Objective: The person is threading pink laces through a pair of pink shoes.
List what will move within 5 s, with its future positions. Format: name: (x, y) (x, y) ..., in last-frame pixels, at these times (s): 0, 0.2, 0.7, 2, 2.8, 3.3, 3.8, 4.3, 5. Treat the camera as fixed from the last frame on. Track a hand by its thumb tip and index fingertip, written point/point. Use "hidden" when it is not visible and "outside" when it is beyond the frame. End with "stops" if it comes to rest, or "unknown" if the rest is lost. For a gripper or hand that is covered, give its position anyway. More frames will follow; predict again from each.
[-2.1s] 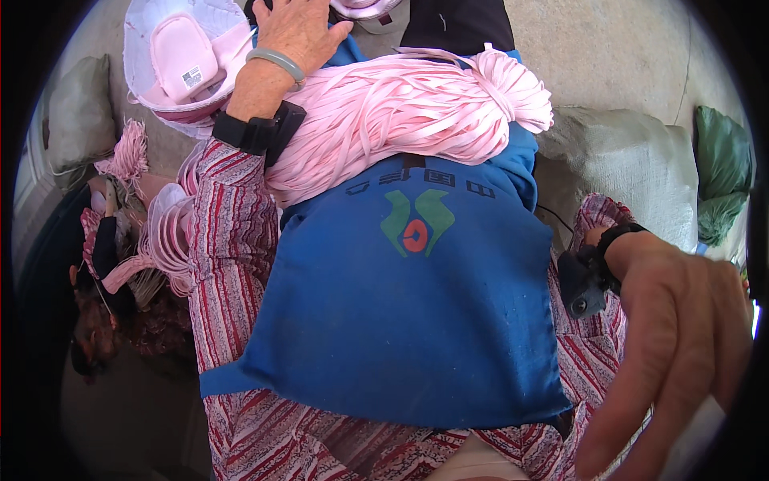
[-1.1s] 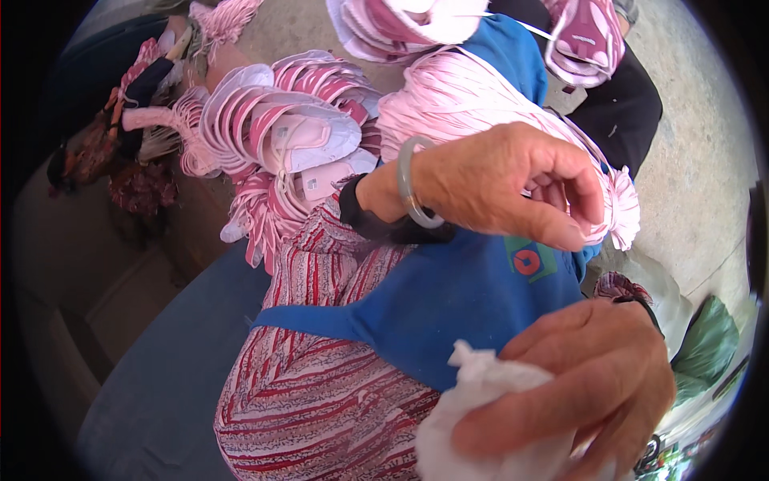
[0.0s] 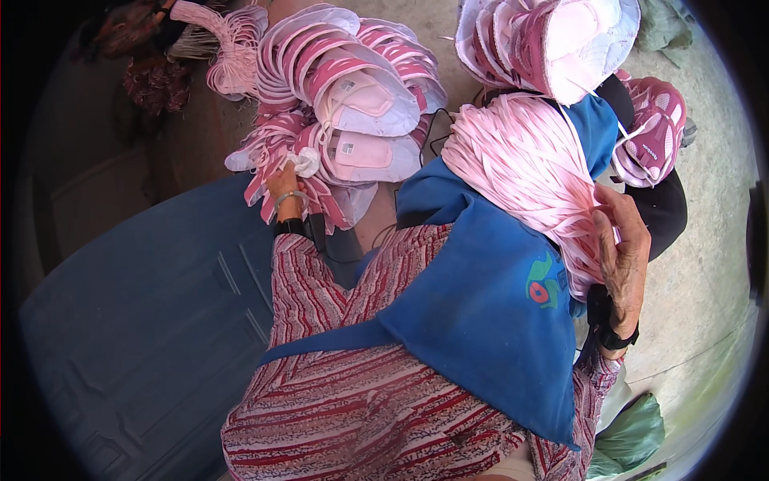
pink mesh shoe upper: (649, 130) (649, 130) (649, 130) (651, 138) (655, 134) (680, 92) stops
pink Reebok shoe upper: (586, 42) (586, 42) (586, 42) (586, 42) (548, 20) (673, 114) (665, 147) (671, 153) (647, 143)
stack of lavender-lined shoe uppers: (541, 46) (541, 46) (541, 46) (541, 46) (525, 37) (584, 50) (526, 35) (568, 26) (568, 26)
left hand: (292, 156)/(295, 169) (290, 153)/(284, 170) (357, 58)/(358, 70) (671, 138)/(675, 131) outside (587, 12)/(572, 5) outside (614, 166)/(651, 127) (601, 147)/(596, 130)
right hand: (604, 209)/(604, 187) (618, 213)/(619, 192) (679, 211)/(685, 200) (660, 179)/(671, 160) (674, 151)/(662, 138) (685, 100)/(664, 87) (690, 202)/(685, 173) (664, 143)/(692, 142) (674, 126)/(679, 143)

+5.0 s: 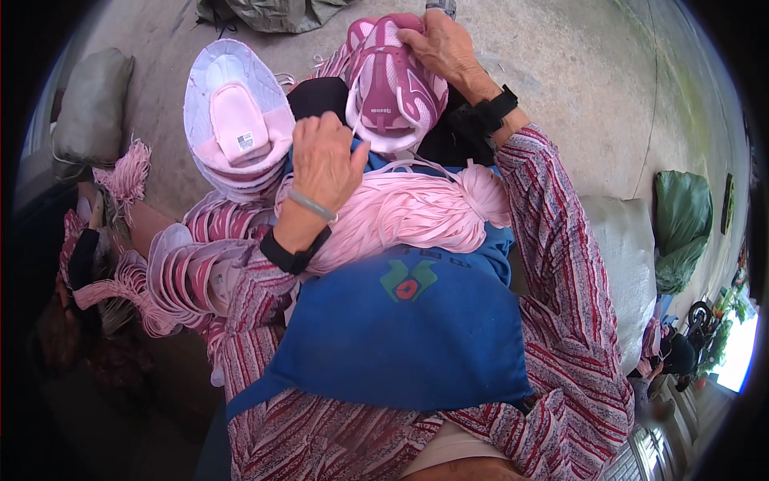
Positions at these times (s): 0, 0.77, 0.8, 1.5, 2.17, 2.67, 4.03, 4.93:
single pink shoelace: hidden hidden hidden hidden (498, 189) (575, 195) (423, 101) (349, 92)
left hand: (366, 141)/(349, 137) (364, 126)/(374, 92) (362, 124)/(370, 89) (371, 136)/(396, 95) (474, 193)/(471, 170) (470, 225)/(488, 172) (101, 112)/(115, 118) (273, 200)/(296, 193)
right hand: (401, 37)/(425, 37) (432, 101)/(423, 58) (434, 102)/(425, 60) (419, 103)/(413, 74) (509, 195)/(501, 185) (658, 203)/(661, 198) (627, 168)/(626, 177) (499, 87)/(494, 69)

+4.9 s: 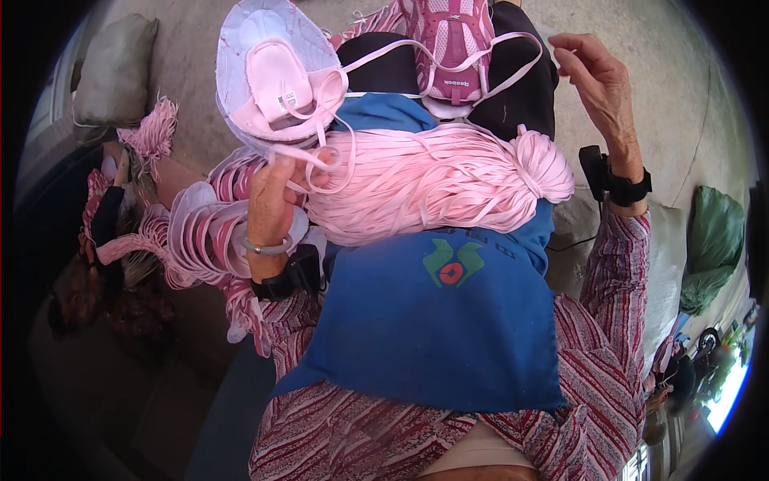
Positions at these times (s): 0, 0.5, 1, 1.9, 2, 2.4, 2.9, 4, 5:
pink Reebok shoe upper: (451, 51) (451, 51) (451, 51) (451, 51) (451, 51) (459, 58) (462, 70) (466, 78) (472, 77)
single pink shoelace: (390, 48) (373, 58) (377, 52) (412, 50) (407, 51) (451, 86) (457, 99) (458, 102) (464, 104)
left hand: (301, 161)/(327, 154) (241, 123)/(254, 123) (283, 102)/(264, 104) (300, 23)/(296, 5) (379, 9)/outside (447, 36)/(432, 34) (454, 48)/(439, 45) (457, 55)/(444, 43) (463, 61)/(449, 46)
right hand: (553, 60)/(548, 40) (501, 83)/(500, 75) (520, 68)/(521, 62) (482, 35)/(487, 35) (479, 37)/(482, 32) (483, 42)/(480, 31) (486, 51)/(486, 49) (490, 56)/(500, 55) (496, 56)/(498, 47)

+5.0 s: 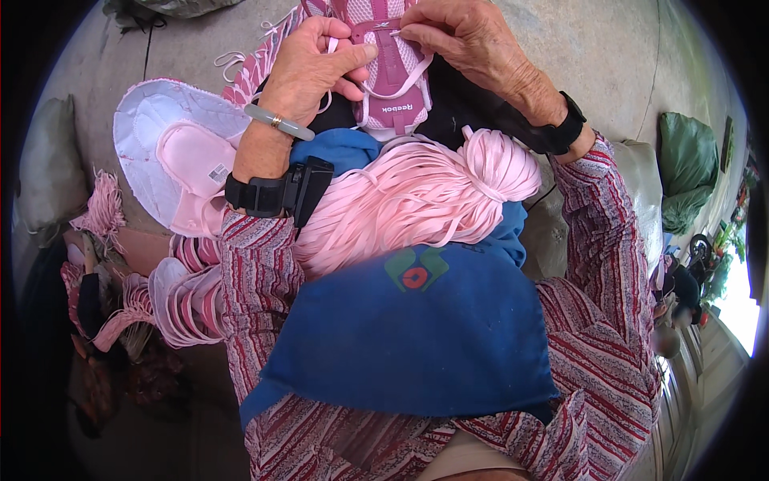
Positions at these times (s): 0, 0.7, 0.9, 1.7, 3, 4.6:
pink Reebok shoe upper: (389, 63) (389, 69) (384, 65) (387, 68) (373, 67) (373, 67)
single pink shoelace: (387, 95) (386, 99) (384, 98) (385, 93) (356, 72) (354, 93)
left hand: (376, 47)/(358, 32) (386, 58)/(356, 36) (385, 57)/(356, 36) (373, 50)/(350, 31) (299, 49)/(299, 25) (335, 71)/(344, 57)
right hand: (412, 31)/(412, 21) (405, 41)/(408, 32) (399, 39)/(402, 31) (394, 22)/(395, 15) (365, 51)/(350, 54) (356, 56)/(343, 47)

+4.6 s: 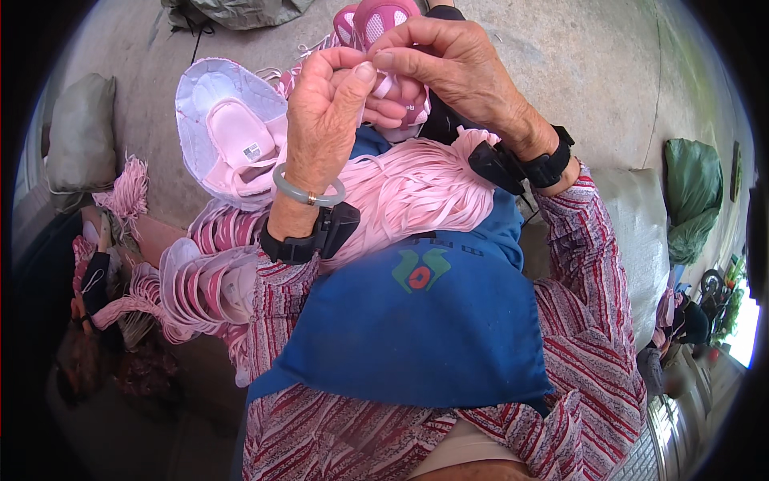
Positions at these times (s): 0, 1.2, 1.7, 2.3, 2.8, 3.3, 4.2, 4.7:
single pink shoelace: (381, 87) hidden outside outside (388, 48) (392, 51) (392, 40) (393, 41)
right hand: (384, 56)/(375, 53) (432, 131)/(433, 122) (409, 50)/(407, 3) unknown

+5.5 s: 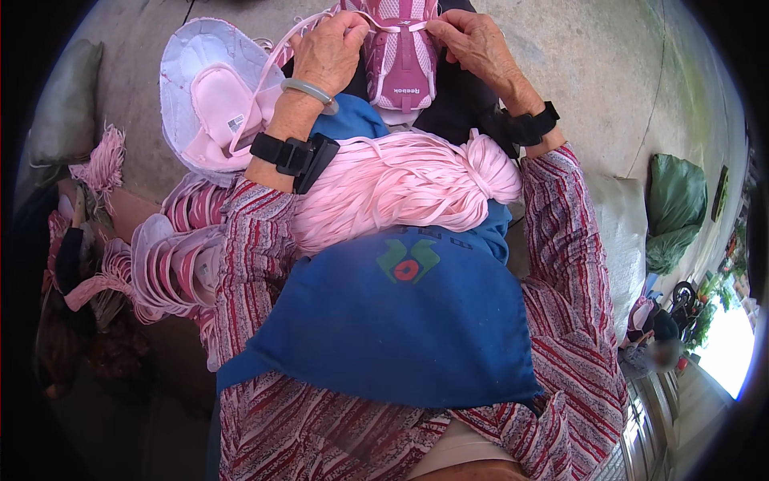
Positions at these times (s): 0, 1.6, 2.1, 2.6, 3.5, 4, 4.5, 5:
pink Reebok shoe upper: (400, 54) (406, 34) (413, 28) stops
single pink shoelace: (390, 28) (405, 26) (419, 24) (402, 21) (424, 27) stops
left hand: (363, 27)/(366, 24) (388, 42)/(384, 21) (419, 37)/(407, 22) (420, 37)/(412, 33) stops
right hand: (435, 24)/(443, 41) (426, 52)/(435, 35) (437, 49)/(441, 27) (446, 56)/(435, 33) (443, 16)/(446, 27) (436, 46)/(444, 30) (437, 25)/(441, 24) (436, 33)/(444, 22)

